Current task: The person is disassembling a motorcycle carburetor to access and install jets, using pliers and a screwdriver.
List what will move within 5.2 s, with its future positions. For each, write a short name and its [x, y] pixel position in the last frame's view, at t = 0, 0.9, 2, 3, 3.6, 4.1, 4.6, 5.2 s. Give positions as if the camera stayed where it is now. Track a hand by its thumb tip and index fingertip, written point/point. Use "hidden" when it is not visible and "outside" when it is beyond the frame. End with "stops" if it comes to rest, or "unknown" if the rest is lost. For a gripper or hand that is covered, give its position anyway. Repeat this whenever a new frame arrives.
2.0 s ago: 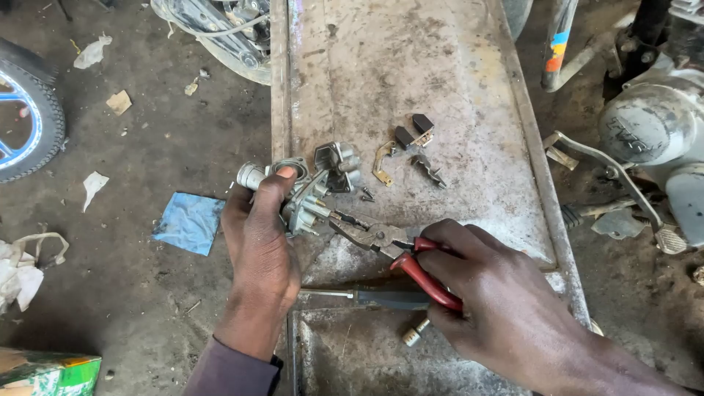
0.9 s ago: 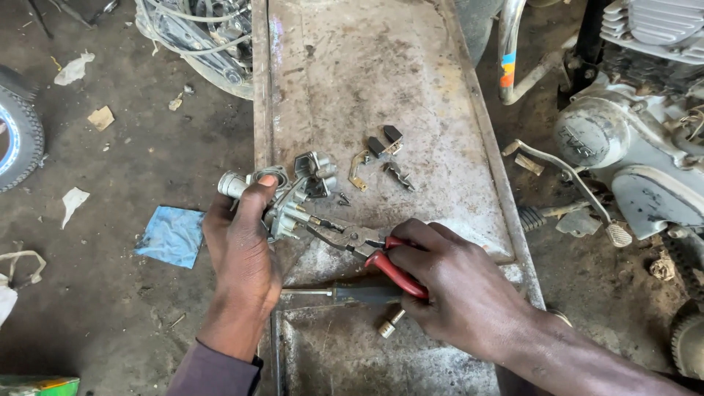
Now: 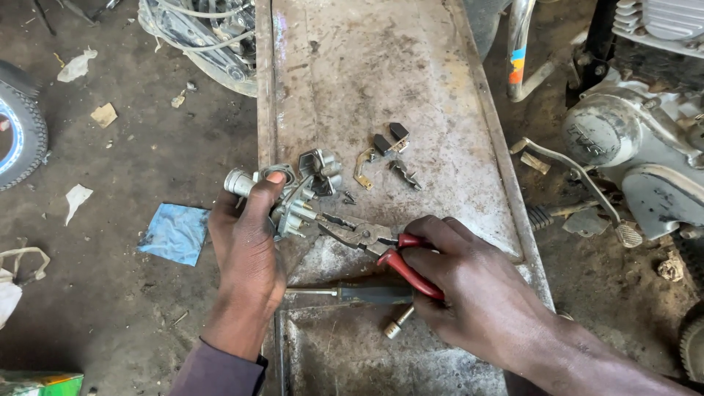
red-handled pliers: [383, 246] [384, 247] [381, 250] [376, 251] [378, 250] [378, 250] [379, 252] [369, 260]
right hand: [426, 293]/[395, 268] [425, 291]/[404, 267] [407, 284]/[395, 263] [403, 296]/[387, 265] [413, 301]/[392, 265] [410, 289]/[392, 263] [412, 297]/[398, 269] [409, 319]/[407, 310]

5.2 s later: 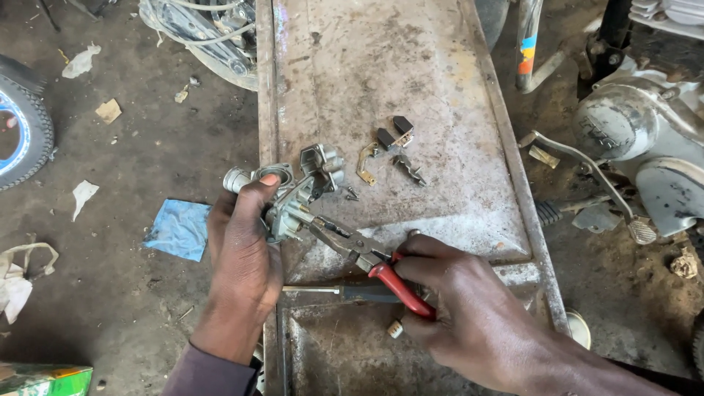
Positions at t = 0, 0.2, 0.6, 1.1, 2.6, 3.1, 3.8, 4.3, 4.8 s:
grey metal carburetor body: [278, 205] [281, 205] [281, 205] [281, 203] [270, 201] [284, 206] [290, 207] [293, 208] [301, 214]
red-handled pliers: [372, 260] [373, 260] [379, 250] [377, 260] [409, 213] [415, 209] stops
left hand: [274, 178]/[268, 188] [276, 180]/[266, 190] [273, 178]/[266, 192] [276, 181]/[268, 182] [236, 173]/[252, 170] [254, 179]/[264, 172] [260, 181]/[268, 176] [262, 182]/[275, 178] [274, 187]/[280, 185]
right hand: [413, 320]/[411, 311] [416, 321]/[389, 295] [412, 301]/[394, 270] [420, 310]/[407, 294] [423, 237]/[433, 224] [427, 230]/[436, 216] [435, 189]/[439, 185] [431, 167]/[415, 147] [414, 156]/[398, 134]

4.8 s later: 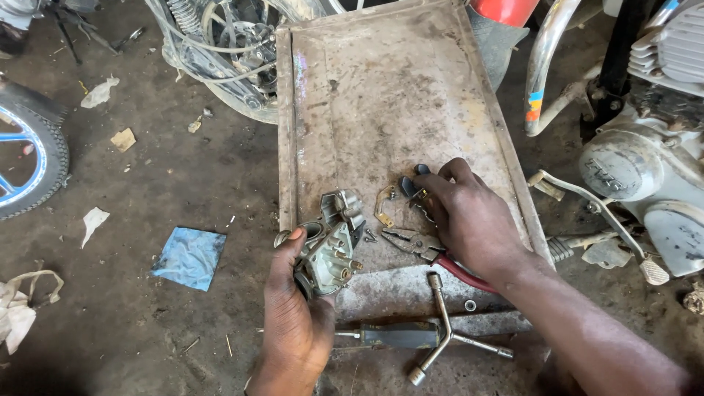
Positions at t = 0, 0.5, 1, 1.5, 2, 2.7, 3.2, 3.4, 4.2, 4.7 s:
grey metal carburetor body: [324, 259] [328, 258] [334, 262] [316, 259] [332, 261] [324, 260] [330, 267] [341, 269] [326, 268] [315, 261]
black twin carburetor float: [415, 183] [420, 185] [375, 216] [372, 219] [385, 211] [373, 212] [384, 225] [392, 234] [384, 229] [371, 219]
left hand: [300, 233]/[304, 230] [302, 234]/[305, 229] [300, 237]/[315, 224] [274, 231]/[324, 215] [294, 238]/[331, 216] [285, 238]/[325, 215] [293, 243]/[353, 215] [304, 246]/[362, 231] [287, 243]/[362, 211] [277, 240]/[334, 214]
right hand: [431, 200]/[415, 179] [430, 195]/[426, 190] [381, 227]/[377, 219] [380, 233]/[380, 229] [384, 222]/[403, 225] [396, 208]/[389, 228] [434, 204]/[422, 184] [433, 200]/[431, 198] [414, 213]/[411, 214] [381, 226]/[396, 221]

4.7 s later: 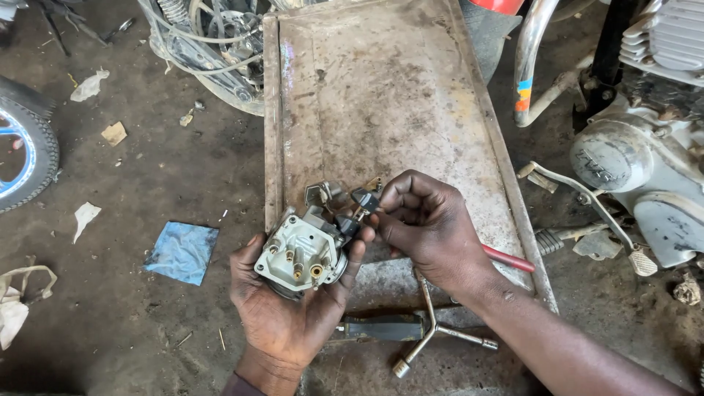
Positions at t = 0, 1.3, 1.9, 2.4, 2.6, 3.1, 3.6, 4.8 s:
grey metal carburetor body: [299, 255] [306, 258] [312, 260] [307, 259] [304, 256] [308, 253] [312, 254] [316, 243]
black twin carburetor float: [356, 212] [363, 215] [369, 215] [371, 215] [367, 212] [363, 214] [366, 217] [382, 213]
left hand: [260, 234]/[320, 207] [264, 234]/[309, 206] [270, 240]/[327, 201] [267, 238]/[305, 212] [262, 237]/[314, 198] [268, 235]/[298, 213] [273, 235]/[305, 213] [276, 220]/[314, 211]
right hand: [367, 219]/[382, 214] [370, 224]/[374, 187] [377, 226]/[367, 191] [375, 227]/[359, 200] [381, 229]/[361, 197] [358, 236]/[364, 194] [368, 244]/[368, 203] [391, 250]/[389, 185]

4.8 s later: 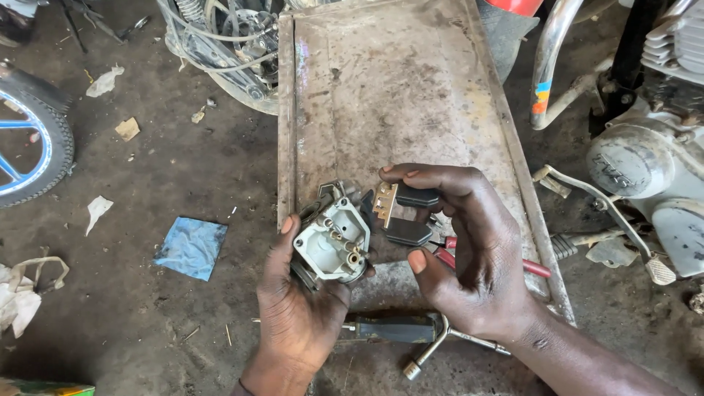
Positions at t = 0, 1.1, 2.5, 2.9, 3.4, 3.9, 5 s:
grey metal carburetor body: [331, 242] [355, 229] [363, 254] stops
black twin carburetor float: [404, 213] [408, 214] [378, 241] stops
left hand: [292, 218]/[329, 210] [323, 228]/[357, 219] [330, 224]/[352, 222] [330, 224]/[353, 219] [331, 225]/[354, 221] [333, 226]/[357, 225] [347, 231]/[361, 228]
right hand: [412, 250]/[410, 185] [424, 255]/[410, 174] [390, 276]/[365, 212] [391, 281]/[363, 214] [388, 278]/[365, 220] [400, 280]/[365, 223] [382, 274]/[362, 223]

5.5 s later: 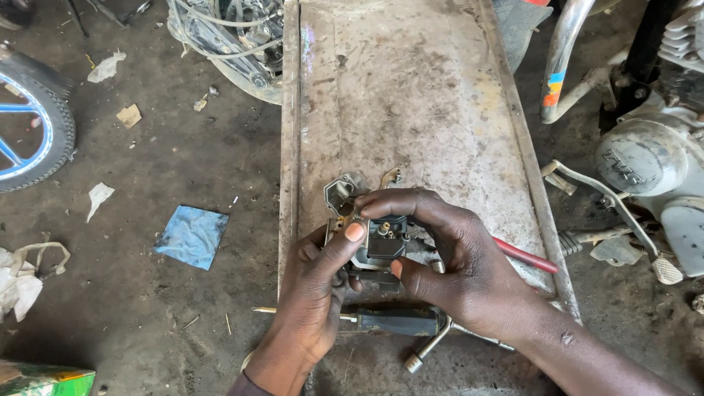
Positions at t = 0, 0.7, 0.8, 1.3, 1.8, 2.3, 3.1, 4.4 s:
grey metal carburetor body: [370, 242] [364, 234] [366, 234] [378, 243] [380, 248] [325, 221] [303, 218] [335, 234]
black twin carburetor float: [382, 231] [368, 229] [370, 228] [384, 234] [384, 240] [322, 215] [304, 208] [340, 221]
grey metal float bowl: [343, 194] [343, 194] [343, 194] [343, 194] [343, 194] [343, 194] [343, 194] [381, 184]
left hand: [359, 226]/[367, 224] [345, 222]/[346, 225] [348, 226]/[348, 233] [359, 227]/[382, 224] [356, 243]/[372, 206] [292, 220]/[300, 209] [272, 212]/[290, 201] [317, 221]/[316, 218]
right hand: [393, 268]/[363, 215] [389, 249]/[373, 197] [391, 256]/[372, 197] [383, 286]/[371, 202] [379, 296]/[374, 203] [432, 216]/[417, 187] [376, 216]/[382, 203] [414, 187]/[428, 200]

